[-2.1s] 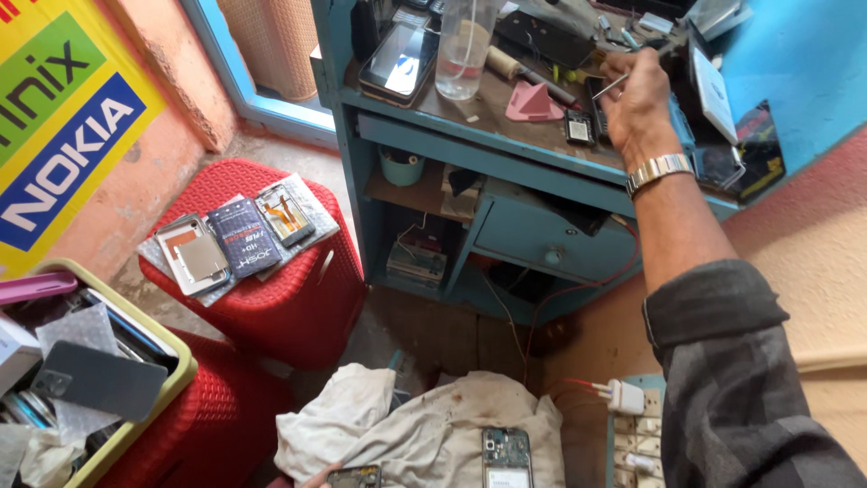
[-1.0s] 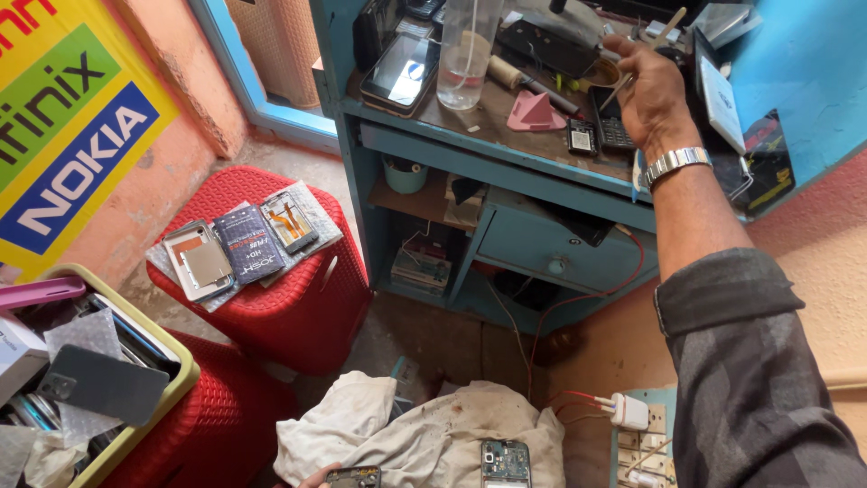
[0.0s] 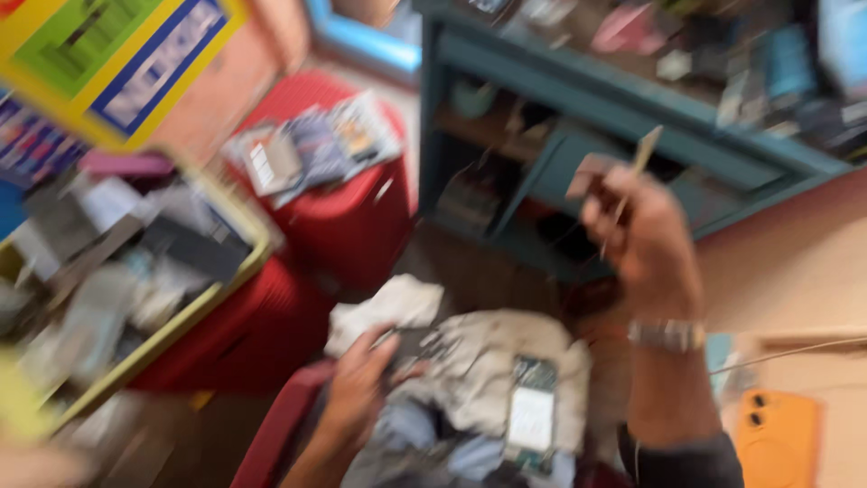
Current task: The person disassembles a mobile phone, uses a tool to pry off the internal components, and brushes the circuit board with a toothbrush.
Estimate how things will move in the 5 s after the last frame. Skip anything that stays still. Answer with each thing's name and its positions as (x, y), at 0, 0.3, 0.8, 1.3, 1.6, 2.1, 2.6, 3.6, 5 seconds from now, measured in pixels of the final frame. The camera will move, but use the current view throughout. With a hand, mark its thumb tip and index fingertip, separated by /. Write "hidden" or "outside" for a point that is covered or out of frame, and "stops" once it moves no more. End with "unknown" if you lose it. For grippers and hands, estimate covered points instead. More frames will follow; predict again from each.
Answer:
metal tweezers: (634, 174) (516, 332) (532, 366) (527, 371) (523, 372) (514, 381) (514, 376) (509, 373) (514, 411)
grey hollow phone midframe: (409, 347) (451, 425) (455, 470) (452, 477) (461, 481) outside (456, 486) (422, 454) (453, 397)
left hand: (389, 344)/(401, 329) (432, 358)/(449, 332) (430, 384)/(457, 361) (424, 387)/(451, 367) (425, 388)/(448, 372) (440, 393)/(442, 394) (442, 387)/(439, 396) (413, 379)/(410, 398) (417, 351)/(434, 351)
right hand: (621, 174)/(591, 174) (489, 356)/(479, 345) (503, 378)/(480, 375) (507, 377)/(472, 380) (503, 378)/(471, 383) (488, 390)/(464, 392) (489, 388)/(468, 390) (485, 383)/(478, 400) (490, 432)/(482, 435)

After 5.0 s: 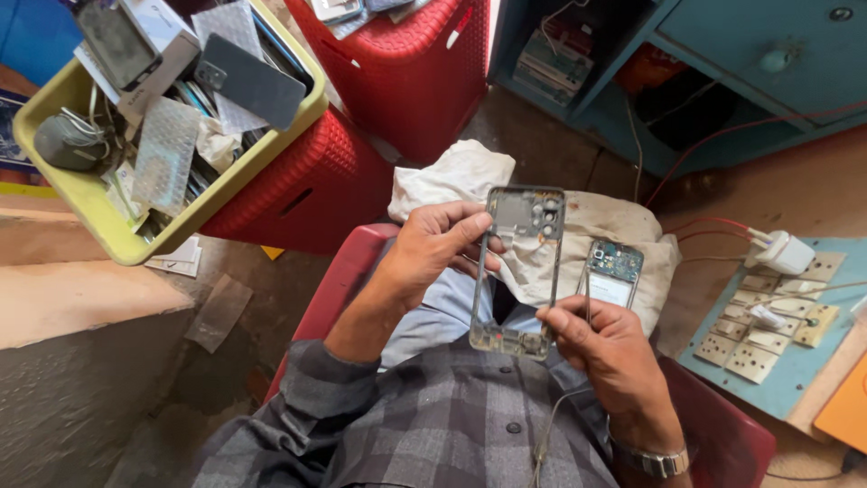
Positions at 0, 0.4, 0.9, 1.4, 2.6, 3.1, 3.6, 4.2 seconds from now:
metal tweezers: (587, 294) (616, 286) (610, 292) (622, 289) (626, 291) (618, 280) (637, 282) (622, 275)
grey hollow phone midframe: (518, 272) (546, 250) (545, 259) (552, 250) (558, 237) (546, 241) (530, 217) (517, 339)
left hand: (482, 217)/(500, 221) (491, 268)/(508, 255) (492, 273)/(510, 263) (498, 268)/(515, 255) (490, 272)/(508, 246) (499, 281)/(511, 265) (533, 298)/(540, 282) (526, 290)/(546, 273)
right hand: (555, 313)/(544, 316) (575, 301)/(565, 302) (568, 308)/(560, 312) (582, 302)/(569, 302) (585, 296)/(571, 292) (580, 288)/(568, 282) (598, 281)/(588, 272) (593, 277)/(573, 269)

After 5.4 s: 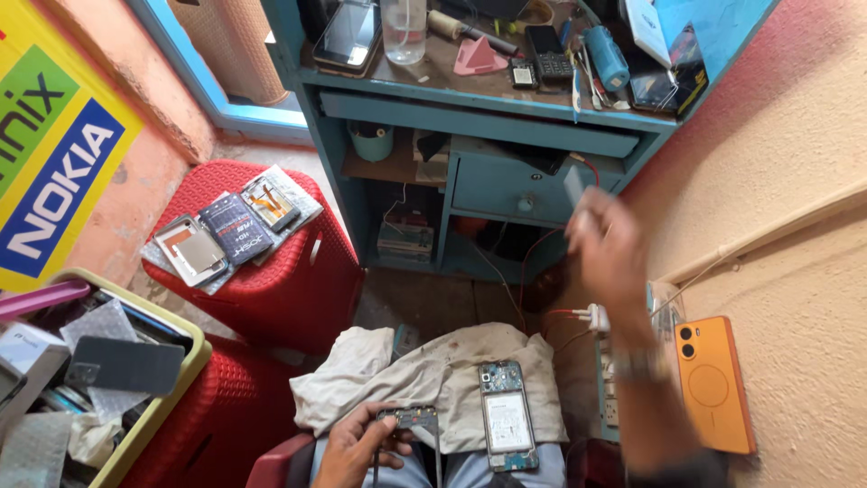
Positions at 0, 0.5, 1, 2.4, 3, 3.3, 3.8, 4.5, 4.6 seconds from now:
grey hollow phone midframe: (408, 447) (404, 439) (412, 437) outside outside (354, 469) (346, 474) (374, 459) (387, 461)
blue and white toothbrush: hidden (586, 69) (582, 61) (426, 399) (431, 396) (431, 382) (440, 371) (436, 385) (432, 392)
left hand: (388, 420)/(397, 410) (384, 427)/(392, 418) (394, 421)/(401, 404) (366, 428)/(381, 403) (353, 428)/(368, 400) (323, 411)/(338, 393) (321, 421)/(336, 405) (348, 399)/(362, 391) (356, 394)/(373, 384)
right hand: (579, 217)/(579, 196) (576, 89)/(606, 84) (600, 103)/(592, 111) (465, 406)/(455, 386) (467, 393)/(453, 380) (468, 378)/(439, 366) (423, 391)/(408, 374) (466, 381)/(458, 372) (461, 390)/(456, 380)

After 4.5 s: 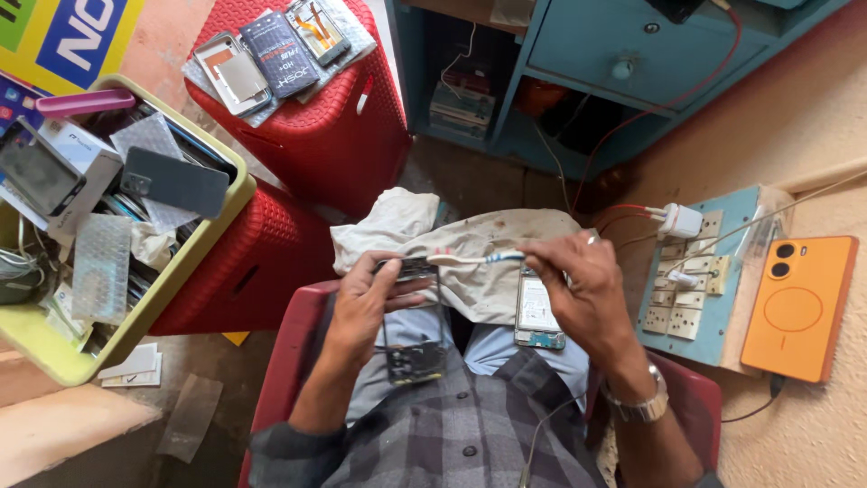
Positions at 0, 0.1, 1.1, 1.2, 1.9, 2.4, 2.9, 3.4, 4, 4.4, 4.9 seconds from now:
grey hollow phone midframe: (412, 323) (417, 327) (418, 293) (403, 293) (415, 283) (392, 322) (380, 322) (167, 314) (203, 282) (387, 331) (359, 306)
opened phone with circuit board and battery: (538, 304) (538, 304) (538, 304) (538, 304) (538, 304) (541, 298) (553, 290) (547, 302) (541, 303) (545, 297) (538, 282)
blue and white toothbrush: (490, 259) (483, 267) (507, 224) (558, 215) (576, 281) (577, 286) (609, 271) (580, 285) (594, 276) (591, 286) (616, 270)
left hand: (392, 262)/(406, 259) (402, 258)/(419, 253) (379, 245)/(405, 231) (364, 243)/(389, 227) (370, 260)/(387, 244) (382, 277)/(393, 278) (392, 282)/(394, 273) (389, 308)/(391, 294) (392, 325)/(386, 325) (388, 288)/(383, 277) (407, 283)/(388, 248)
right hand: (524, 260)/(517, 249) (515, 269)/(510, 259) (543, 243)/(539, 237) (585, 234)/(580, 225) (554, 292)/(548, 299) (558, 302)/(552, 305) (577, 295)/(568, 298) (567, 307)/(563, 313) (575, 292)/(590, 306) (563, 295)/(559, 297) (565, 286)/(559, 285)

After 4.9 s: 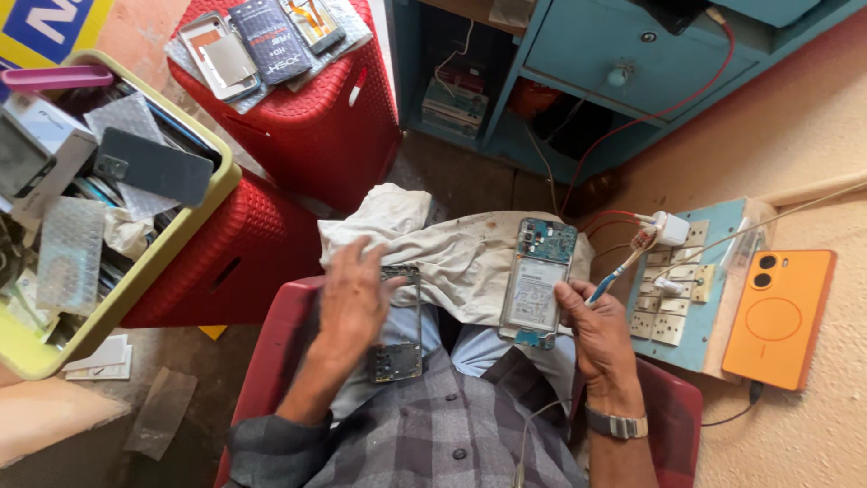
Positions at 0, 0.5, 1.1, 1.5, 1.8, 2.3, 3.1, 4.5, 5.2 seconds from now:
opened phone with circuit board and battery: (538, 283) (471, 305) (462, 318) (457, 321) (453, 317) (444, 313) (454, 306) (464, 303) (466, 312)
blue and white toothbrush: (614, 274) (561, 282) (530, 271) (517, 266) (524, 273) (515, 278) (498, 278) (528, 247) (530, 244)
left hand: (404, 280)/(386, 244) (469, 277)/(481, 258) (467, 282)/(475, 259) (465, 286)/(470, 258) (461, 280)/(468, 259) (450, 274)/(457, 247) (460, 300)/(456, 243) (465, 301)/(459, 242) (453, 296)/(456, 285)
right hand: (562, 288)/(556, 287) (517, 304)/(503, 310) (547, 299)/(547, 274) (548, 286)/(539, 266) (566, 285)/(559, 266) (549, 286)/(544, 267) (532, 289)/(525, 273) (509, 280)/(501, 274) (507, 282)/(499, 284)

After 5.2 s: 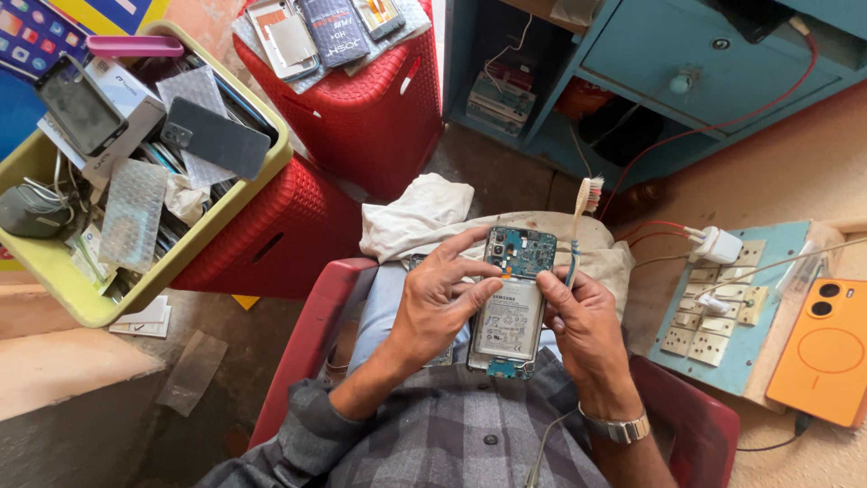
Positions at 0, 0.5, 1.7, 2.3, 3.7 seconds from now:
opened phone with circuit board and battery: (511, 301) (507, 299) (494, 316) (492, 322) (521, 302)
left hand: (495, 284)/(499, 274) (489, 275)/(494, 244) (484, 288)/(496, 260) (488, 291)/(499, 262) (506, 284)/(512, 253)
right hand: (548, 276)/(539, 278) (540, 283)/(536, 283) (579, 257)/(570, 235) (592, 250)/(584, 230) (557, 278)/(548, 274)

